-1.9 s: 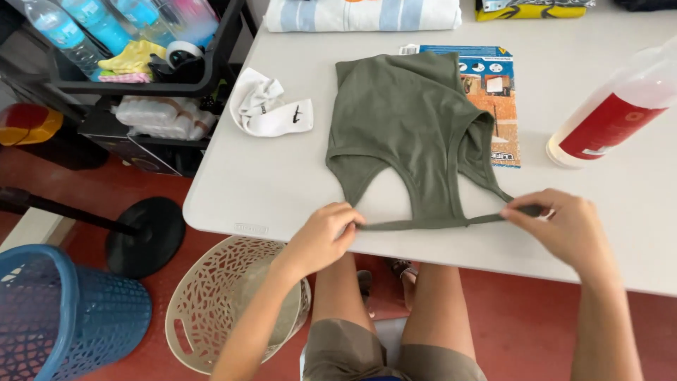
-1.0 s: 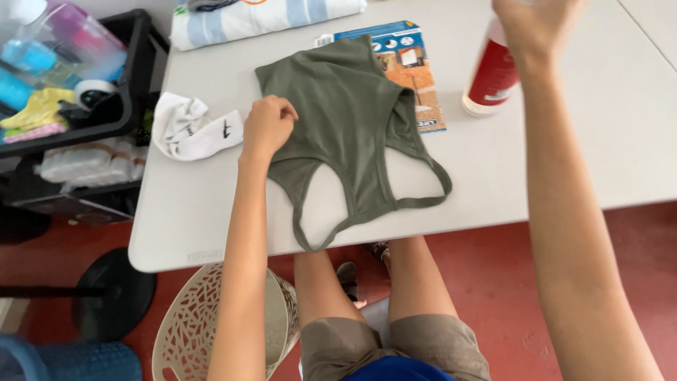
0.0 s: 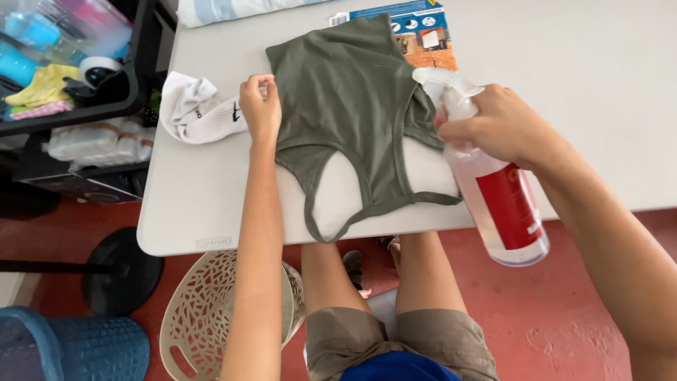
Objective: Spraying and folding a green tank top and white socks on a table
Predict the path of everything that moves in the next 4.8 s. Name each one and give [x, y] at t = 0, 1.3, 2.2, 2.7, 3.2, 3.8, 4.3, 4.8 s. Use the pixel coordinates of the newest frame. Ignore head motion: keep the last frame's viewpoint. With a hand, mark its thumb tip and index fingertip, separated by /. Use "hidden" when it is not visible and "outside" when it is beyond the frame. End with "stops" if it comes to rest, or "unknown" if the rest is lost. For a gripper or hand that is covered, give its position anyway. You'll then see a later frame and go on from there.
green tank top: [349, 106] [349, 106] [315, 96] [300, 114] [394, 127] [384, 117] [390, 124] [395, 126]
clear spray bottle with red label: [495, 185] [593, 130] [552, 57] [552, 57] [552, 57] [552, 57] [552, 57] [562, 98]
left hand: [269, 82]/[273, 76] [435, 228]/[420, 181] [288, 98]/[253, 143] outside/[14, 137] [247, 104]/[229, 95] [313, 178]/[299, 147] [339, 165]/[333, 147] [340, 168]/[339, 163]
right hand: [450, 131]/[445, 137] [580, 62]/[587, 35] [405, 74]/[380, 57] outside [423, 25]/[431, 5] [466, 157]/[467, 115] [550, 10]/outside [544, 32]/[580, 37]

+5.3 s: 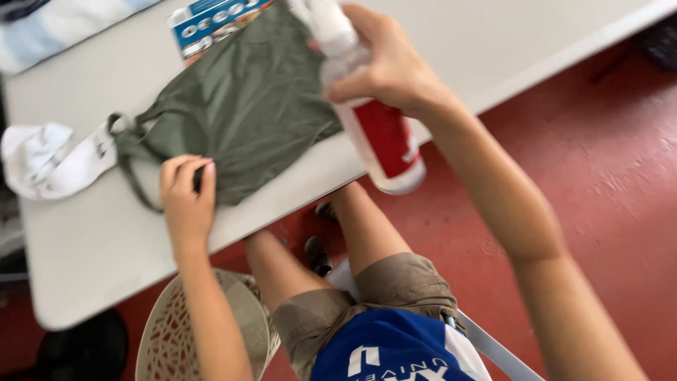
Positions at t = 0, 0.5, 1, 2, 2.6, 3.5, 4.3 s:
green tank top: [249, 106] [240, 108] [235, 114] [231, 111] [231, 111] [244, 104] outside
clear spray bottle with red label: [370, 114] [367, 159] [349, 219] [334, 178] [322, 22] outside outside
left hand: [206, 165]/[207, 162] [180, 166]/[181, 164] [155, 172]/[162, 169] [86, 212]/[82, 202] [197, 139]/[187, 114] [179, 102]/[155, 82] [30, 63]/[38, 55]
right hand: [330, 92]/[316, 34] [355, 136]/[341, 110] [354, 204]/[323, 185] [350, 165]/[317, 144] outside [294, 60]/[295, 36] unknown

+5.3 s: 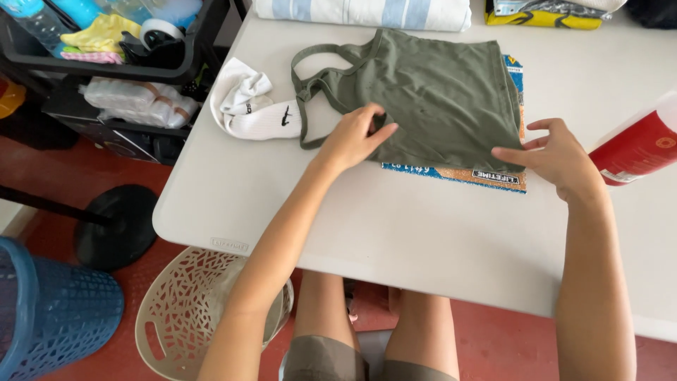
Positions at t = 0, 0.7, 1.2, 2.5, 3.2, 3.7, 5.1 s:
green tank top: [428, 97] [427, 120] [434, 129] [436, 143] [429, 152] [432, 144] [432, 135]
left hand: [393, 129]/[383, 123] [375, 201]/[379, 185] [373, 203]/[377, 186] [371, 176]/[356, 147] [400, 68]/[402, 57] [394, 57]/[397, 60] [435, 162]/[435, 135]
right hand: [497, 151]/[532, 129] [514, 194]/[515, 183] [516, 194]/[533, 195] [520, 185]/[558, 166] [502, 85]/[518, 93] [529, 78]/[534, 75] [462, 163]/[482, 134]

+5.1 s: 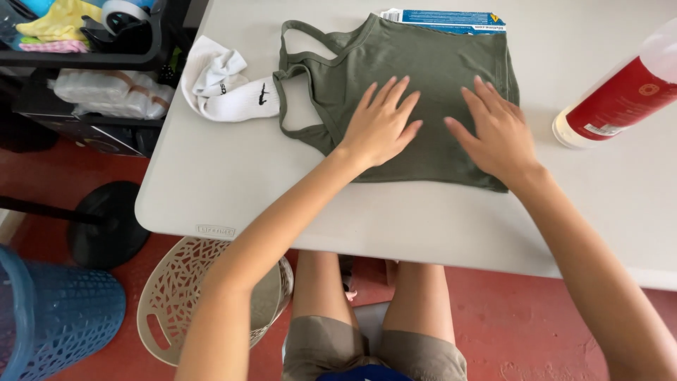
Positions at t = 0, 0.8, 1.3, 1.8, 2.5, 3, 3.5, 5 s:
green tank top: [423, 101] [423, 101] [423, 101] [423, 101] [423, 101] [417, 101] [413, 98] [391, 87]
bunch of white socks: [224, 83] [224, 83] [224, 83] [217, 75] [256, 14] outside outside outside
left hand: [417, 126]/[416, 97] [423, 127]/[419, 91] [367, 83]/[352, 53] [267, 88]/[242, 58] [248, 5]/outside [301, 69]/[296, 55] [242, 100]/[251, 93] [246, 83]/[247, 62]
right hand: [445, 124]/[465, 93] [486, 73]/[510, 56] [478, 84]/[491, 65] [430, 112]/[436, 81] [428, 113]/[433, 82] [429, 114]/[433, 81] [431, 116]/[438, 82] [286, 119]/[291, 122]

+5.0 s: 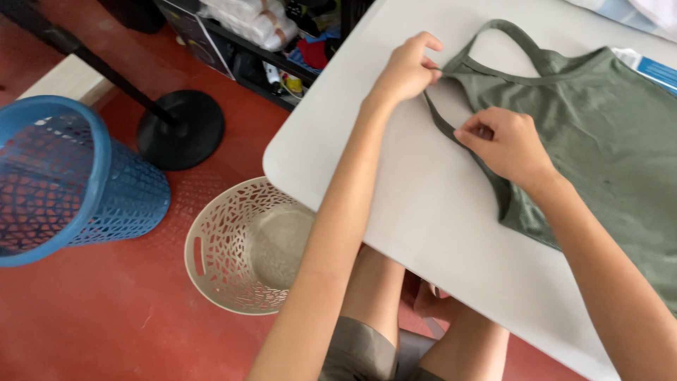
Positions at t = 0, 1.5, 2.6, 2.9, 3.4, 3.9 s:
green tank top: [592, 148] [615, 169] [611, 175] [615, 170] [614, 169] [466, 98]
left hand: [429, 74]/[442, 51] [428, 66]/[445, 75] [466, 72]/[457, 53] [459, 52]/[455, 50] [472, 35]/[474, 16] [386, 189]/[388, 179]
right hand: [462, 135]/[465, 140] [483, 121]/[481, 115] [538, 96]/[549, 71] [540, 95]/[552, 80] [553, 88]/[560, 79] [478, 193]/[483, 168]

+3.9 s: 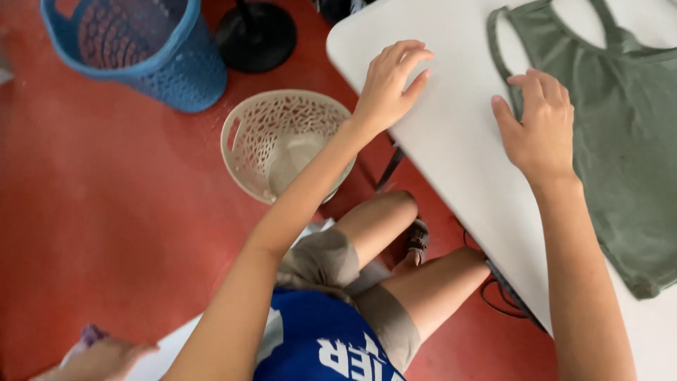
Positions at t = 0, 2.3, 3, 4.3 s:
left hand: [424, 72]/[430, 60] [416, 37]/[408, 31] [414, 37]/[407, 34] [402, 37]/[390, 20]
right hand: [500, 101]/[514, 81] [518, 66]/[544, 63] [518, 66]/[544, 66] [522, 73]/[546, 69]

